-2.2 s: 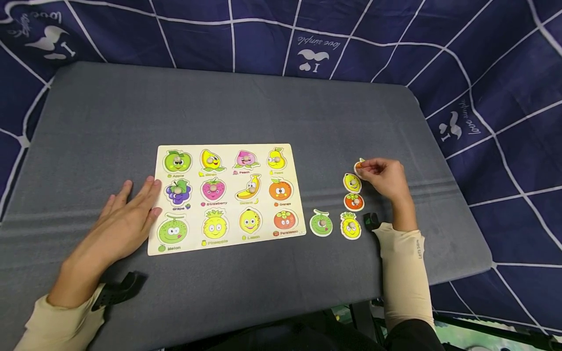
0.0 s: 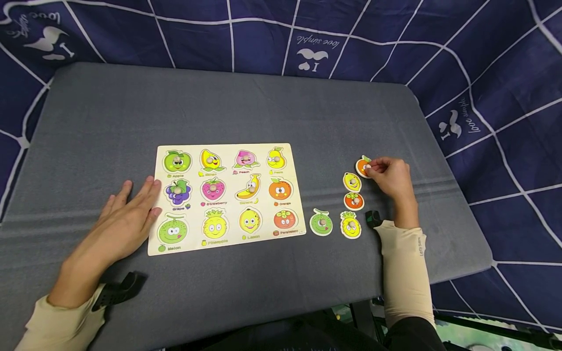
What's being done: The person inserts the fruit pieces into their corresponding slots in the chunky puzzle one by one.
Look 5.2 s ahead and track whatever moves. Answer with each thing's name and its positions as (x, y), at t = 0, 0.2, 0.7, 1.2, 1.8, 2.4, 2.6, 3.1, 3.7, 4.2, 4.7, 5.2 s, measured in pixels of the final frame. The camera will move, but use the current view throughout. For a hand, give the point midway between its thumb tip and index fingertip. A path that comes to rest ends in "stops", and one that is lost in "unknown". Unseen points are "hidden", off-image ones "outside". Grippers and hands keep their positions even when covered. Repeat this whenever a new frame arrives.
orange fruit puzzle piece: (364, 168) (363, 167) (358, 168) (350, 171) (340, 173) (329, 176) (326, 177) (315, 178) (304, 183) (294, 186) (282, 188) (281, 188)
right hand: (368, 167) (368, 166) (363, 169) (352, 171) (343, 173) (331, 176) (327, 177) (316, 179) (304, 184) (293, 186) (282, 190) unknown

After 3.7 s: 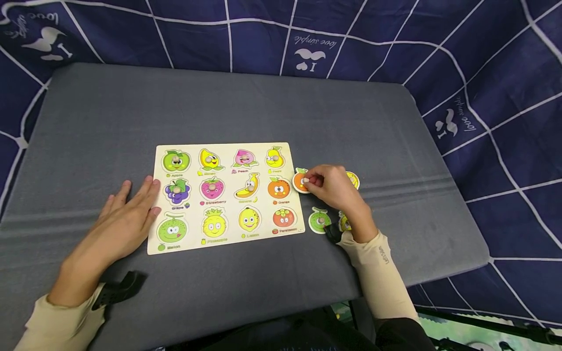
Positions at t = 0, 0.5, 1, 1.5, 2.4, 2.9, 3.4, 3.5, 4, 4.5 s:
orange fruit puzzle piece: (302, 181) (292, 185) (281, 187) stops
right hand: (302, 182) (292, 185) (280, 188) unknown

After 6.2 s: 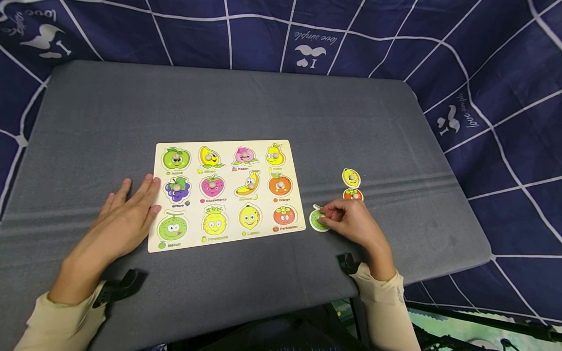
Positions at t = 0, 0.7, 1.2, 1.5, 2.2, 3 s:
green melon puzzle piece: (321, 219) (320, 220) (320, 220) (319, 218) (305, 218) (289, 218)
right hand: (319, 220) (320, 224) (320, 223) (320, 221) (305, 221) (289, 220)

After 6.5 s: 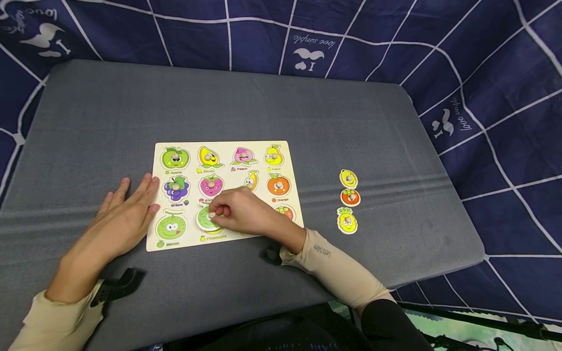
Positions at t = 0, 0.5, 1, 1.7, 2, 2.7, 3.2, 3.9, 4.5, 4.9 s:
green melon puzzle piece: (210, 218) (196, 221) (190, 224) (174, 226) stops
right hand: (207, 218) (193, 221) (186, 225) (170, 226) (165, 226) (165, 228) (171, 219) (184, 212) (201, 209) (226, 204)

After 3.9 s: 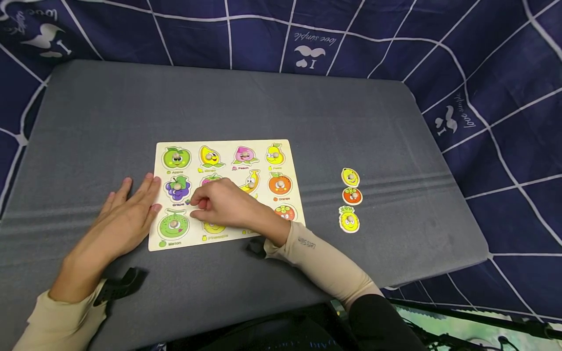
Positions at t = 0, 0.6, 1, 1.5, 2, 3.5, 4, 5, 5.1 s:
right hand: (186, 212) (202, 208) (227, 204) (253, 199) (288, 199) (350, 231) (351, 238) stops

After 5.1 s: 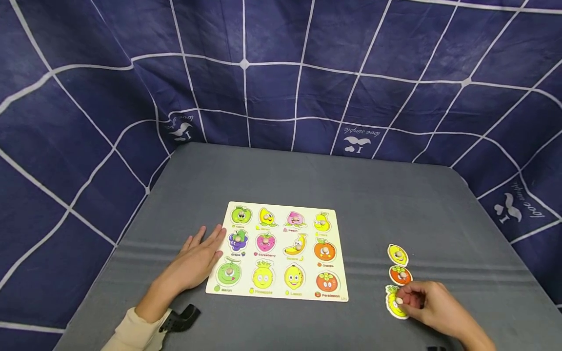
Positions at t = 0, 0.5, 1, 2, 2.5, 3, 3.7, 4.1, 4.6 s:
yellow pineapple puzzle piece: (398, 303) (395, 300) (382, 293) (354, 284) (342, 282) (326, 281) (311, 278) (304, 275) (294, 274)
right hand: (400, 310) (398, 307) (384, 300) (357, 289) (343, 287) (325, 286) (312, 281) (303, 279) (294, 277)

